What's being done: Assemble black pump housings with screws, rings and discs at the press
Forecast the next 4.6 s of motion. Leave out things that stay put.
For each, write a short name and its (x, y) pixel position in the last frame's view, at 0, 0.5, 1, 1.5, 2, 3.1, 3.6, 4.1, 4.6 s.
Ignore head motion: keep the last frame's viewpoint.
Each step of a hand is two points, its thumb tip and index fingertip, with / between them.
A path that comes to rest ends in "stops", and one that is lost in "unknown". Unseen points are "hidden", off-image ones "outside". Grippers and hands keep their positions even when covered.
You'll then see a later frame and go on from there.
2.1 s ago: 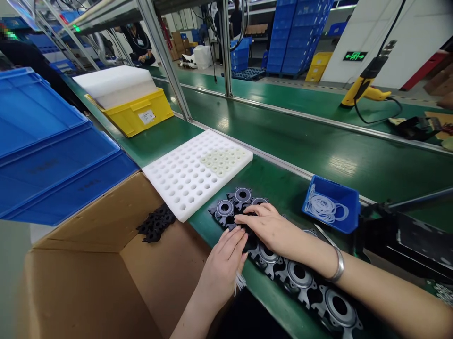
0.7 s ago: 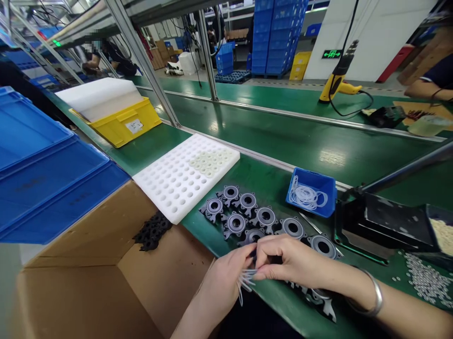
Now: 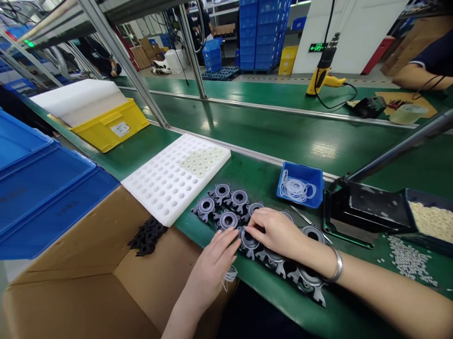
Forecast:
bunch of white rubber rings: (230, 275) (239, 285) (244, 285) (241, 285) (230, 255) (274, 276) (237, 274) (273, 310) (280, 312)
white rubber ring: hidden hidden hidden hidden hidden (284, 266) (281, 248) stops
left hand: (229, 257)/(242, 242) (240, 266)/(253, 250) (240, 266)/(255, 249) (237, 258)/(250, 244) (227, 234)/(231, 219) (276, 269)/(285, 248) (241, 259)/(252, 243) (265, 283)/(281, 262) (270, 281)/(287, 262)
right hand: (248, 228)/(254, 233) (253, 228)/(243, 220) (272, 233)/(254, 226) (274, 258)/(254, 248) (296, 246)/(278, 234) (287, 262)/(294, 270) (284, 240)/(291, 248) (290, 244)/(276, 231) (309, 254)/(288, 240)

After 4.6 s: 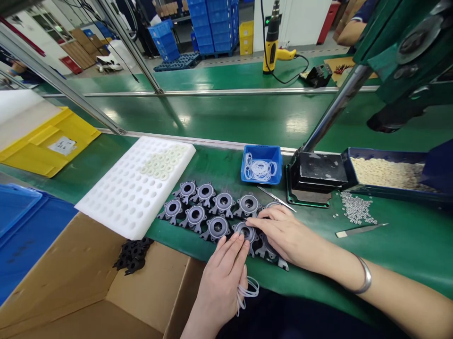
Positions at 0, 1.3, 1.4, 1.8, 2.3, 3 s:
bunch of white rubber rings: (247, 291) (270, 290) (266, 291) (240, 286) (270, 303) (274, 299)
white rubber ring: hidden (272, 266) (275, 270) (278, 241) stops
left hand: (239, 265)/(251, 244) (267, 269)/(278, 251) (267, 271)/(279, 252) (242, 267)/(254, 251) (267, 273)/(279, 256) (269, 270)/(281, 255)
right hand: (268, 231)/(248, 223) (284, 273)/(290, 268) (287, 281)/(294, 272) (276, 232)/(291, 237) (282, 233)/(278, 227) (309, 258)/(290, 244)

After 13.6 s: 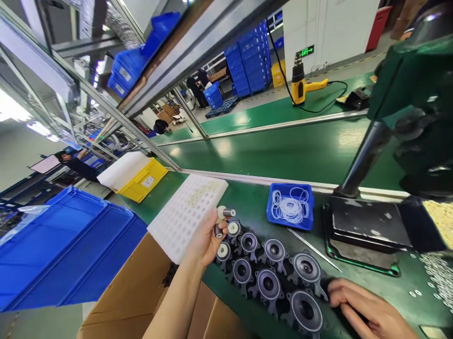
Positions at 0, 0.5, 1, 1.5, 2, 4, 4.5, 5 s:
cylindrical rotor with cream disc: (225, 213) (238, 232) (252, 246) (268, 259) (243, 244) (248, 240) stops
cylindrical rotor with cream disc: (217, 230) (233, 256) (243, 271) (255, 287) (236, 272) (241, 268) stops
left hand: (219, 211)/(223, 214) (238, 237)/(237, 242) (242, 246)/(251, 253) (255, 260)/(267, 269) (235, 244)/(242, 255) (205, 185)/(203, 183) (211, 184)/(210, 183) (196, 192)/(204, 189)

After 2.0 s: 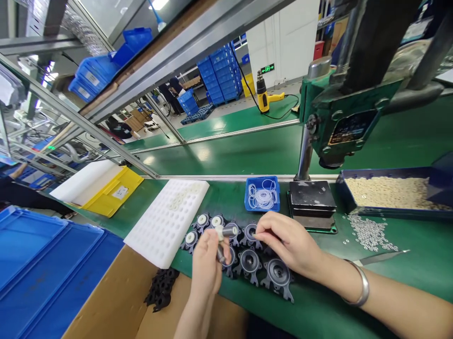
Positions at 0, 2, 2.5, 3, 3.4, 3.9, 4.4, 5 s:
cylindrical rotor with cream disc: hidden hidden hidden (183, 195) (228, 211) (248, 227) (252, 231) (252, 231)
cylindrical rotor with cream disc: hidden hidden hidden (185, 207) (217, 227) (236, 231) (235, 235) (243, 254)
left hand: (217, 230)/(224, 239) (186, 188)/(184, 187) (193, 186)/(191, 185) (178, 193)/(186, 189) (221, 202)/(223, 209) (252, 230)/(251, 231) (237, 219)/(239, 216) (252, 251)/(252, 248)

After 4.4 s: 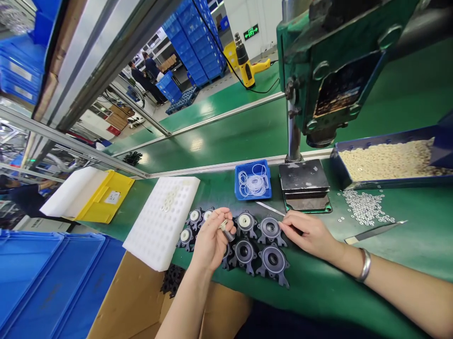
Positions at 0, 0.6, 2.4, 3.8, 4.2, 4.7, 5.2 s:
cylindrical rotor with cream disc: (226, 230) (237, 248) (242, 252) stops
cylindrical rotor with cream disc: hidden hidden (183, 190) (270, 227) stops
cylindrical rotor with cream disc: hidden hidden (184, 205) (250, 233) (272, 260) stops
left hand: (224, 215)/(226, 211) (243, 245)/(243, 242) (172, 187)/(182, 186) (266, 230)/(268, 225) (273, 251)/(279, 248) (181, 234)/(179, 224) (166, 233)/(166, 224)

